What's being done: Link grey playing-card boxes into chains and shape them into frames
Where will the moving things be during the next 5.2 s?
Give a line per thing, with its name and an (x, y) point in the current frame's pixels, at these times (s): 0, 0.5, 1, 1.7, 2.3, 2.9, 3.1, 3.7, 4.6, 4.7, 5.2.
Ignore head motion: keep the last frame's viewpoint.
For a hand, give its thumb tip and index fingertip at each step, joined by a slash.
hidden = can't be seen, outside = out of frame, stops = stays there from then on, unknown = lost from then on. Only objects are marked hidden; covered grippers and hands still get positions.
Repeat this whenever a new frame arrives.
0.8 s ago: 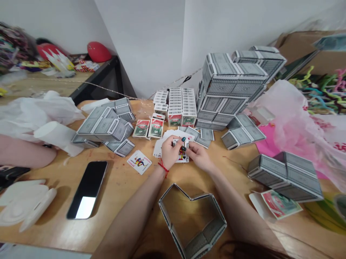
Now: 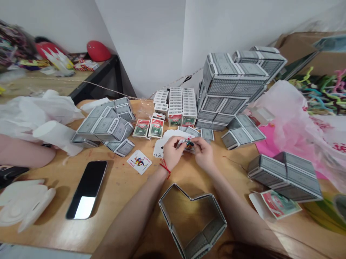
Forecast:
left hand: (186, 143)/(186, 142) (185, 145)/(189, 144) (182, 148)/(191, 142) (186, 146)/(191, 143) (186, 146)/(190, 143) (188, 144)/(186, 148) (188, 144)/(184, 149) (187, 142)/(181, 146) (180, 146)/(189, 141) (180, 146)/(188, 141) (182, 143)/(185, 143)
right hand: (193, 145)/(190, 143) (194, 145)/(188, 145) (197, 144)/(191, 144) (199, 143)/(193, 143) (199, 143)/(193, 142) (198, 147)/(191, 143) (197, 151)/(189, 144) (195, 151)/(187, 142) (199, 145)/(193, 141) stops

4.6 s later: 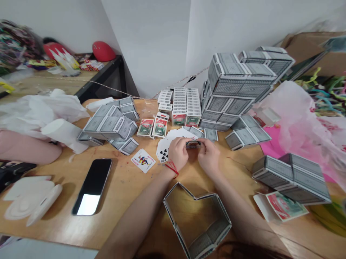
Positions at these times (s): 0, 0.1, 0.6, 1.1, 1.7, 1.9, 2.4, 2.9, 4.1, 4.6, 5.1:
grey-backed face playing card: (193, 145) (194, 145) (194, 144) (194, 143) (192, 143) (190, 143) (184, 142) stops
left hand: (184, 145)/(193, 141) (184, 145)/(192, 140) (186, 143)/(189, 143) (183, 143)/(188, 140) (185, 140)/(184, 139) (184, 139)/(183, 137) (176, 135)/(179, 133) (175, 137)/(179, 133) (173, 139)/(178, 135) (176, 136)/(178, 134) (178, 139)/(178, 129)
right hand: (203, 145)/(196, 141) (204, 145)/(197, 140) (205, 144)/(200, 141) (207, 146)/(200, 140) (204, 145)/(199, 139) (199, 142)/(196, 139) (191, 144)/(191, 143) (191, 145)/(192, 144) (187, 144)/(188, 144) (187, 144)/(188, 145) (190, 145)/(190, 133)

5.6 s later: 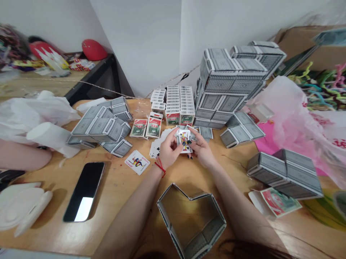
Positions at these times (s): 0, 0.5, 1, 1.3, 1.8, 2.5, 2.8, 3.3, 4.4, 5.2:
left hand: (183, 145)/(179, 129) (188, 148)/(182, 129) (187, 148)/(181, 129) (187, 148)/(182, 130) (182, 141)/(179, 132) (190, 151)/(181, 128) (183, 142)/(180, 129) (179, 139)/(175, 135) (182, 142)/(177, 134) (179, 141)/(179, 135)
right hand: (188, 144)/(188, 129) (190, 143)/(190, 128) (191, 142)/(191, 129) (191, 142)/(192, 129) (188, 144)/(189, 136) (190, 143)/(190, 130) (189, 143)/(189, 130) (189, 142)/(189, 129) (189, 142)/(190, 129) (188, 141)/(189, 134)

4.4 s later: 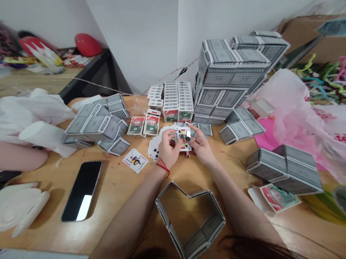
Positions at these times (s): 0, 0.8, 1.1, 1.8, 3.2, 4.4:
grey-backed face playing card: (183, 139) (183, 142) (184, 143) (183, 147) (178, 146) (178, 147)
left hand: (180, 139)/(176, 132) (177, 138)/(177, 133) (178, 139)/(177, 136) (175, 140)/(179, 140) (177, 138)/(179, 136) (176, 136)/(177, 141)
right hand: (187, 140)/(188, 126) (187, 139)/(188, 131) (188, 138)/(187, 136) (189, 142)/(187, 140) (183, 141)/(185, 145) (184, 143)/(181, 143)

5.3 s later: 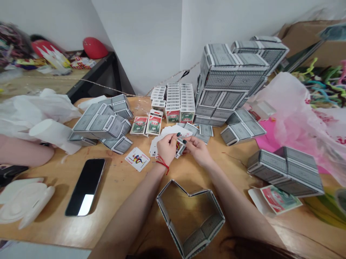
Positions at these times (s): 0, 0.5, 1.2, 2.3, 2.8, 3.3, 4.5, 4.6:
grey-backed face playing card: (180, 146) (181, 147) (182, 147) (183, 148) (183, 148) (183, 146) (182, 141) (185, 140)
left hand: (177, 136)/(178, 136) (177, 137)/(179, 137) (179, 138)/(181, 137) (179, 139)/(181, 140) (181, 141)/(184, 139) (180, 141)/(184, 139) (176, 138)/(180, 136) (179, 139)/(182, 137)

